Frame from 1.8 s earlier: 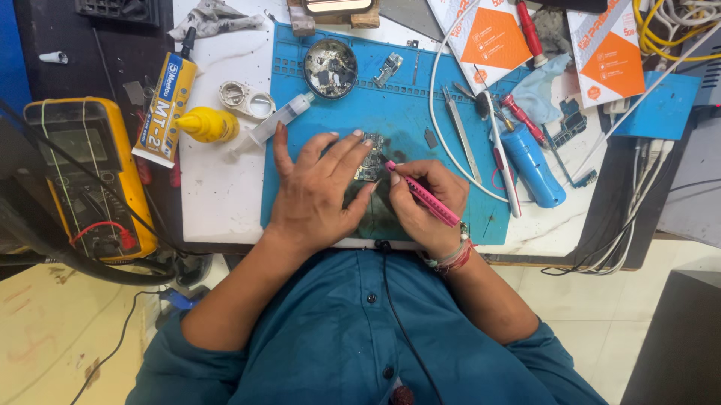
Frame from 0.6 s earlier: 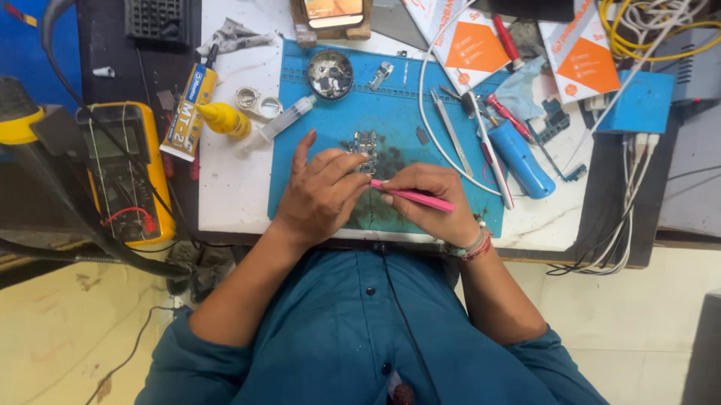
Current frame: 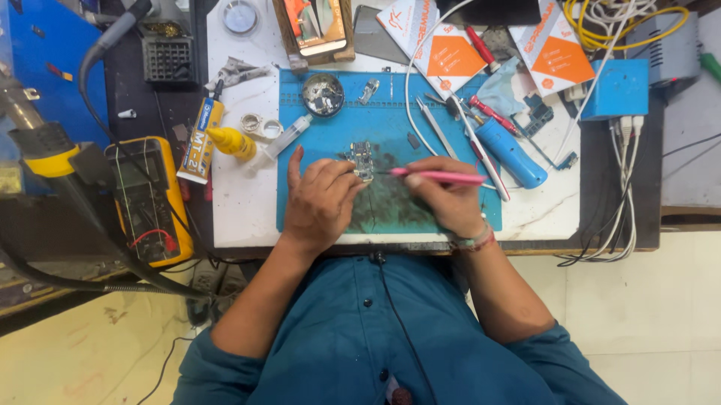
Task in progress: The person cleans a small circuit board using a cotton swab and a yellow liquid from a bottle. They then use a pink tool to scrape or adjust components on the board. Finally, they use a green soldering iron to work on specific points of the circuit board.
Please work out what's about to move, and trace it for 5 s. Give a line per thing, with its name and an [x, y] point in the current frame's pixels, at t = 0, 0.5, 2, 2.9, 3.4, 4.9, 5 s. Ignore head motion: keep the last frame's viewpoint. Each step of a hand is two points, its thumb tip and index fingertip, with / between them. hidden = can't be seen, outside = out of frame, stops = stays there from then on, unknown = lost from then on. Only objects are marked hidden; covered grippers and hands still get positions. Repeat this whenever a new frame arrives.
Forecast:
pink-handled precision tool: [437, 177] [493, 115] [444, 133] stops
white and red toothbrush: [480, 150] [480, 150] [472, 134] [425, 169] [421, 166] stops
small circuit board: [359, 162] [366, 164] [368, 169] stops
left hand: [361, 187]/[356, 182] [368, 190]/[356, 177] [374, 192]/[363, 145] [373, 192]/[363, 148] stops
right hand: [414, 182]/[411, 172] [488, 121]/[508, 115] [472, 145]/[476, 137] [388, 185]/[378, 172] [391, 181]/[380, 170] [389, 177]/[379, 169] [387, 191]/[376, 179]

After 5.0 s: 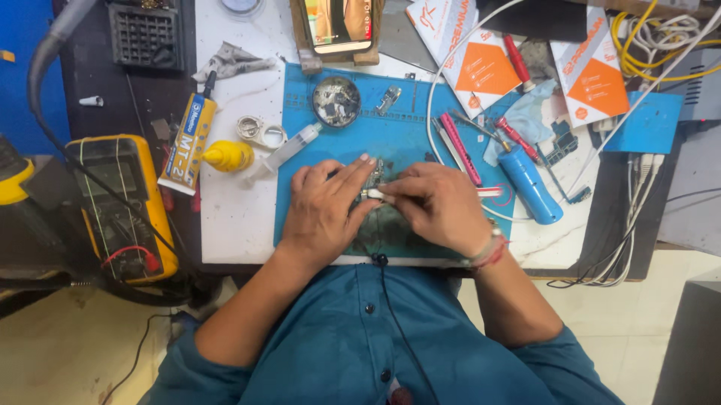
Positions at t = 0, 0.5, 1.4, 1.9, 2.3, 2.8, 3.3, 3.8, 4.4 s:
white and red toothbrush: [436, 192] [436, 188] [436, 190] [430, 191] [440, 188] [440, 174] [438, 172] [435, 182] [437, 193]
right hand: [393, 202]/[382, 189] [396, 193]/[385, 185] [390, 191]/[383, 183] [386, 188]/[380, 181] [392, 186]/[386, 178] [405, 183]/[387, 171] [402, 183]/[387, 171] [400, 193]/[383, 181] [395, 190]/[385, 181]

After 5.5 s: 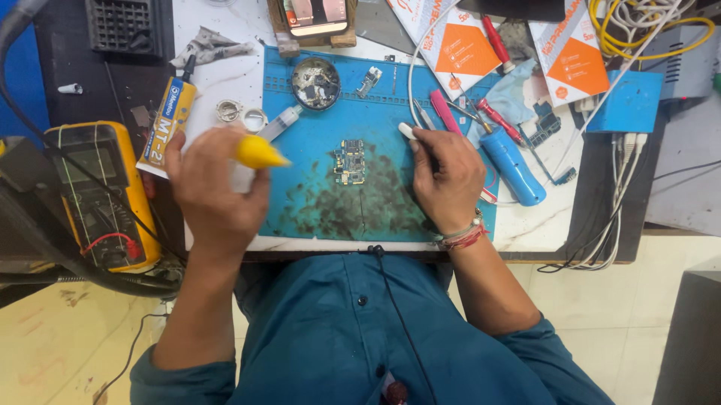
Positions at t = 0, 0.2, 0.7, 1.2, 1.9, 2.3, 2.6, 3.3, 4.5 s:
yellow squeeze bottle: [252, 152] [290, 159] [305, 148] [311, 151] [318, 139] [317, 126] [319, 125] [311, 138] [323, 149]
left hand: [268, 161]/[242, 131] [284, 164]/[298, 145] [326, 152]/[325, 150] [332, 154]/[328, 155] [323, 136]/[328, 135] [318, 125]/[324, 120] [320, 125]/[328, 119] [316, 140]/[323, 132] [333, 150]/[340, 141]

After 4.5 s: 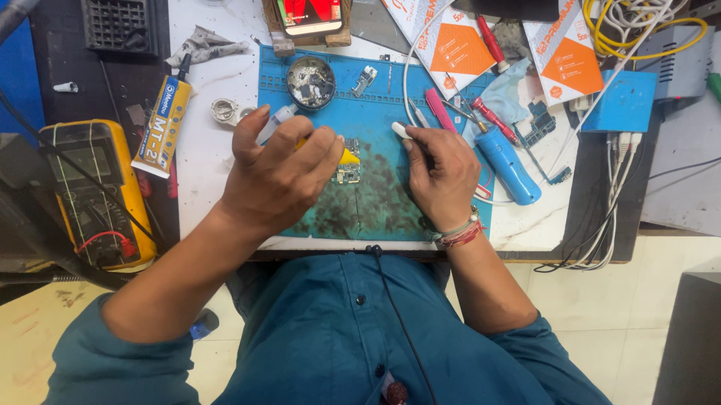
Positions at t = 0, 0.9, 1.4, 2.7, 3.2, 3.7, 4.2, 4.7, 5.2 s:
white and red toothbrush: [440, 161] [437, 162] [436, 164] [416, 162] [417, 167] [411, 180] [421, 182] [404, 174] [417, 183]
yellow squeeze bottle: [318, 150] [186, 164] [183, 131] [194, 131] stops
left hand: [327, 150]/[334, 142] [223, 164]/[182, 149] [223, 131]/[163, 106] [353, 193]/[343, 120] [356, 195]/[346, 126] [361, 212]/[353, 150] [357, 208]/[351, 153] [355, 199]/[352, 141] [353, 191]/[347, 129]
right hand: [406, 141]/[410, 131] [404, 143]/[407, 133] [403, 146]/[405, 136] [372, 163]/[369, 160] [368, 164]/[370, 160] [367, 191]/[358, 186] [373, 189]/[368, 183] [356, 176]/[357, 170] [362, 183]/[371, 176]

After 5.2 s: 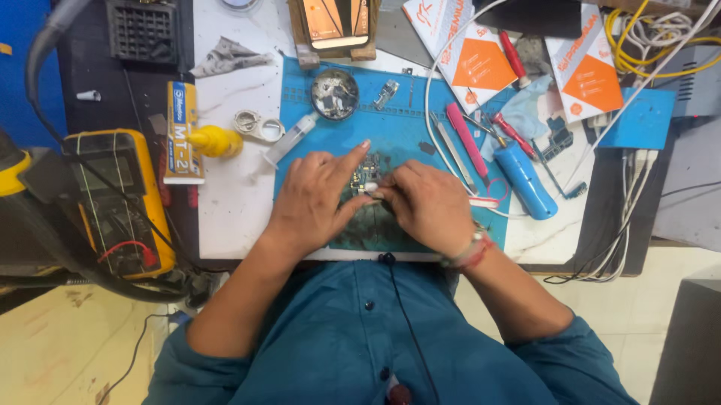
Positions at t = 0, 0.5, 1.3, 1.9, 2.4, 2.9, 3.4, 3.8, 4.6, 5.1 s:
white and red toothbrush: [433, 196] [432, 199] [425, 191] [433, 203] [429, 189] [432, 203] [430, 188] [430, 198] [419, 189] [430, 188]
left hand: [370, 202]/[366, 142] [369, 203]/[368, 148] [373, 197]/[369, 149] [371, 198]/[369, 150] [371, 201]/[367, 156] [373, 200]/[369, 153] stops
right hand: [378, 194]/[387, 187] [382, 190]/[389, 188] [384, 164]/[392, 164] [385, 178]/[392, 178] [387, 163]/[393, 163] [381, 188]/[384, 183] [380, 181]/[392, 180] [374, 190]/[380, 187] [362, 189]/[366, 183] [377, 191]/[384, 183]

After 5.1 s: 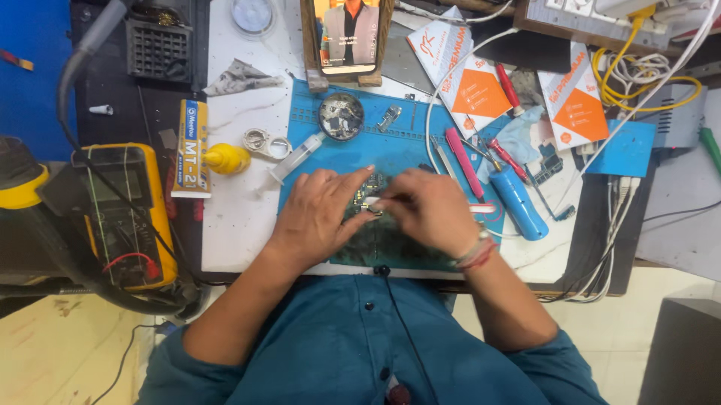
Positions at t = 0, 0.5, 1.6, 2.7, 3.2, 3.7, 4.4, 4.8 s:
white and red toothbrush: [429, 205] [415, 208] [445, 232] [436, 210] [442, 217] [428, 208] [421, 235] [413, 229]
small circuit board: [368, 196] [365, 194] [380, 193] [376, 205] [380, 205] [374, 202] [385, 199] [379, 199]
left hand: [371, 218]/[370, 166] [366, 222]/[373, 170] [375, 218]/[370, 165] [376, 221]/[371, 187] [377, 221]/[367, 186] [376, 225]/[367, 193] [373, 227]/[367, 203] [373, 229]/[364, 208]
right hand: [378, 207]/[385, 199] [361, 211]/[370, 200] [413, 210]/[416, 204] [393, 204]/[392, 199] [399, 205]/[397, 201] [391, 192]/[389, 190] [386, 219]/[376, 207] [386, 211]/[375, 193]

